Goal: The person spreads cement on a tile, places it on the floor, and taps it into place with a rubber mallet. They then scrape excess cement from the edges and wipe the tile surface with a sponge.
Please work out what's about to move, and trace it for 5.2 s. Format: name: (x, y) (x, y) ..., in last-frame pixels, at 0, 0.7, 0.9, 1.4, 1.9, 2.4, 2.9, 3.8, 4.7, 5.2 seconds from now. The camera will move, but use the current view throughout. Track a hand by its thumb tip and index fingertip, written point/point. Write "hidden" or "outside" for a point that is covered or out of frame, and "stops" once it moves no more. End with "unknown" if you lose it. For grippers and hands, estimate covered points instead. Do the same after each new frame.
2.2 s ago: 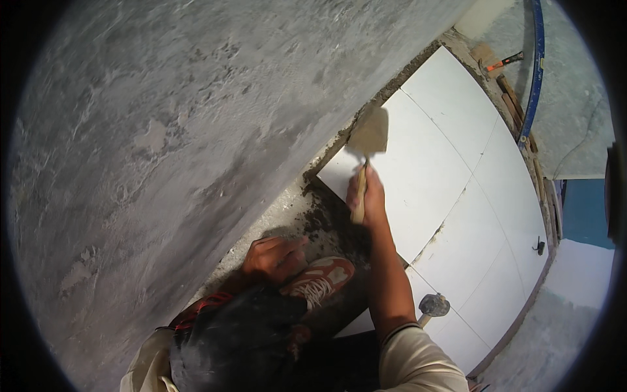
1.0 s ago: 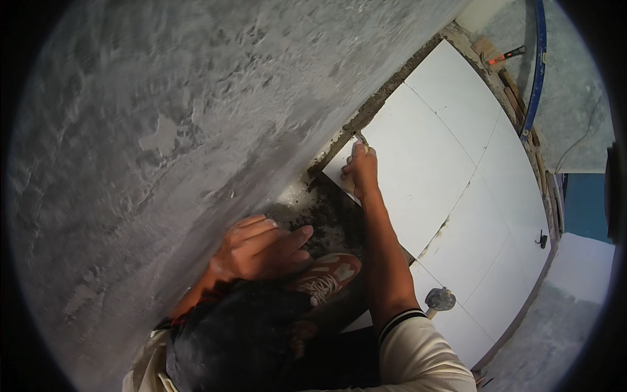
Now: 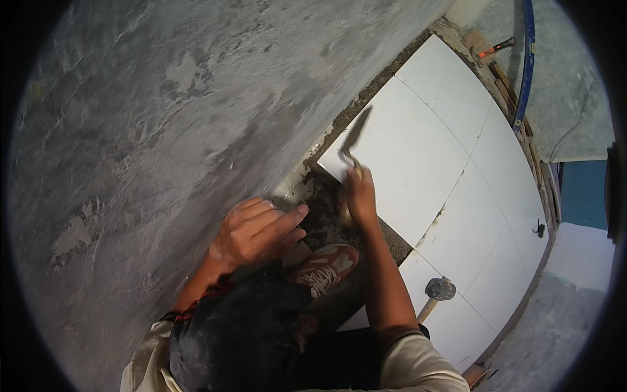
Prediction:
steel trowel with wooden handle: (348, 155) (335, 144) (321, 147) (318, 224) (320, 159) (312, 172) (306, 218) (298, 198) (380, 92) (326, 148)
left hand: (298, 229)/(304, 207) (300, 232)/(301, 208) (298, 230)/(298, 206) (297, 230)/(300, 207) (291, 228)/(296, 205) (293, 229)/(298, 206) (293, 229)/(296, 207) (293, 228)/(300, 205) (291, 229)/(298, 211) (285, 224)/(292, 206)
right hand: (348, 168)/(347, 170) (332, 148)/(331, 156) (316, 153)/(319, 158) (326, 244)/(333, 237) (315, 162)/(318, 170) (302, 183)/(308, 179) (312, 244)/(318, 231) (295, 213)/(305, 208) (383, 85)/(377, 92) (324, 151)/(318, 159)

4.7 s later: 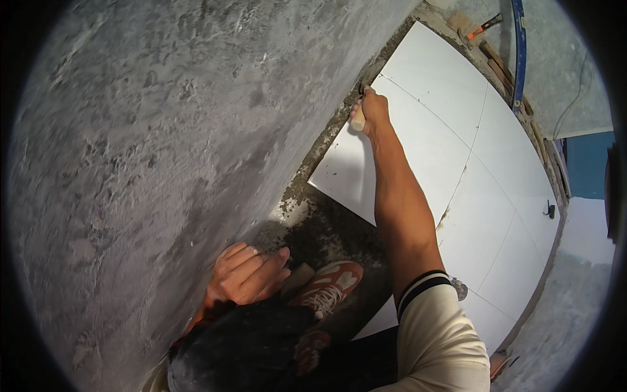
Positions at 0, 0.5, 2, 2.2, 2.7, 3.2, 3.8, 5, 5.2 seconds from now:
steel trowel with wooden handle: (362, 94) (312, 165) (292, 202) (304, 203) (343, 128) (340, 125) (336, 118) (296, 219) (292, 227)
right hand: (365, 87)/(360, 94) (310, 169)/(305, 177) (302, 200)/(295, 207) (311, 194)/(302, 200) (347, 136)/(342, 140) (339, 128)/(335, 136) (343, 122)/(335, 129) (303, 225)/(303, 219) (311, 244)/(309, 234)

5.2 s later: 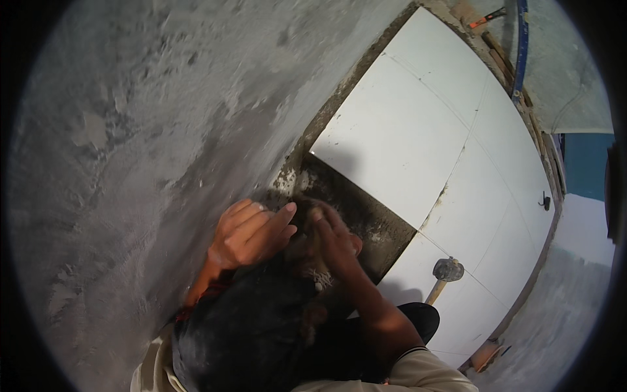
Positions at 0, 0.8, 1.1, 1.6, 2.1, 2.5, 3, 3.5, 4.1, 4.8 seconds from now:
steel trowel with wooden handle: (299, 194) (398, 198) (480, 202) (471, 163) (453, 187) (429, 234) (398, 283) (373, 278) (366, 284) (366, 284)
wide paintbrush with orange-tipped handle: hidden hidden hidden hidden hidden hidden outside outside outside (388, 389)
left hand: (287, 221)/(291, 202) (277, 213)/(281, 197) (285, 193)/(290, 177) (369, 204)/(386, 185) (371, 201)/(386, 178) (368, 199)/(385, 172) (367, 196)/(384, 169) (356, 177)/(367, 160) (359, 148)/(356, 143) (428, 333)/(449, 300)
right hand: (317, 211)/(316, 203) (396, 227)/(408, 214) (461, 212)/(467, 215) (469, 174)/(473, 176) (450, 203)/(456, 205) (424, 252)/(430, 253) (393, 299)/(405, 296) (366, 294)/(375, 287) outside (388, 387)/(387, 384)

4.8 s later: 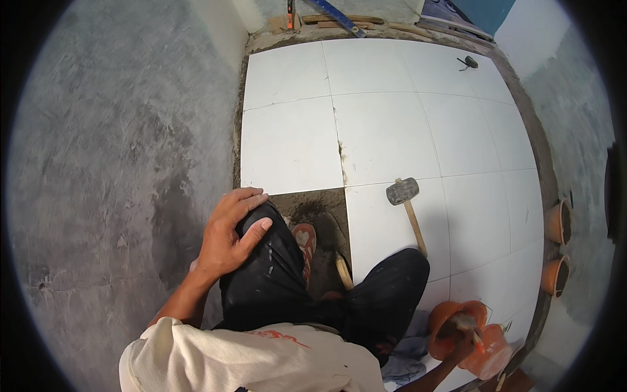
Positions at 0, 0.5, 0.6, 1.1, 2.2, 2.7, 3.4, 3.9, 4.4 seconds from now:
wide paintbrush with orange-tipped handle: (469, 330) (478, 340) (468, 341) (449, 191) (244, 98) (312, 85) (342, 57) (347, 59) (345, 104)
left hand: (261, 220)/(258, 196) (266, 220)/(257, 195) (265, 220)/(256, 195) (237, 229)/(229, 207) (210, 220)/(203, 219) (201, 203)/(199, 200) (215, 198)/(215, 198) (217, 190)/(217, 188) (211, 227)/(210, 217)
right hand: (465, 329)/(465, 327) (480, 338)/(482, 338) (484, 337)/(487, 336) (453, 189)/(455, 182) (237, 91)/(249, 94) (319, 81)/(317, 79) (341, 53)/(345, 53) (344, 53)/(347, 55) (340, 100)/(346, 103)

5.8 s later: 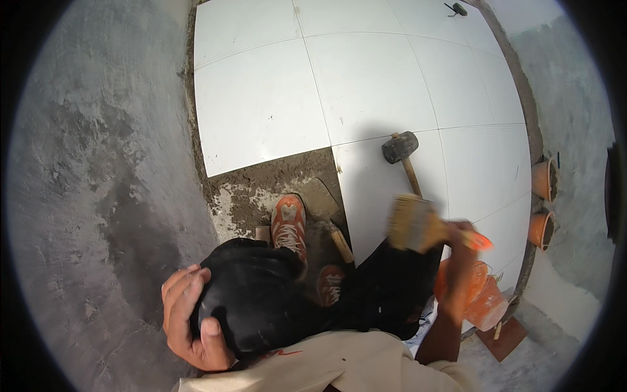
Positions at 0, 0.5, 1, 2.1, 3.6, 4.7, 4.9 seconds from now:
rubber mallet with wooden handle: (407, 163) (407, 163) (410, 164) (291, 106) (430, 210) stops
wide paintbrush with orange-tipped handle: (435, 229) (469, 302) (483, 284) (483, 284) (483, 284) (483, 284) hidden
left hand: (215, 319)/(198, 275) (201, 258)/(221, 238) (259, 122)/(247, 107) (262, 119)/(252, 100) (249, 132)/(247, 118) (215, 173)/(212, 141) (233, 177)/(229, 153)
right hand: (454, 228)/(449, 230) (473, 294)/(477, 299) (406, 183)/(416, 173) (278, 119)/(288, 123) (416, 223)/(426, 220) (450, 288)/(454, 283) (461, 277)/(462, 269)

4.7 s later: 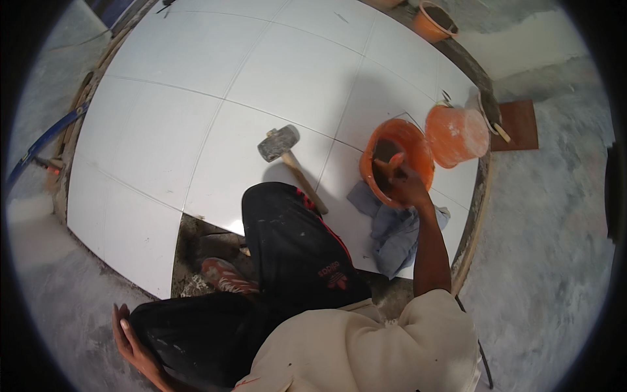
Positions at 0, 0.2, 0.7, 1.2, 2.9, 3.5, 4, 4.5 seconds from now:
yellow-green sponge: hidden hidden hidden (406, 156) (362, 105) (90, 142) (141, 179) (154, 180)
left hand: (121, 318)/(115, 303) (127, 312)/(122, 301) (134, 334)/(130, 326) (132, 337)/(129, 329) (137, 346)/(127, 335) (120, 347)/(131, 341) (134, 355)/(139, 347) (145, 369)/(148, 358)
right hand: (395, 178)/(394, 168) (389, 161)/(383, 153) (402, 149)/(399, 143) (412, 152)/(409, 149) (352, 92)/(361, 93) (92, 146)/(87, 139) (152, 185)/(137, 183) (149, 174)/(154, 170)

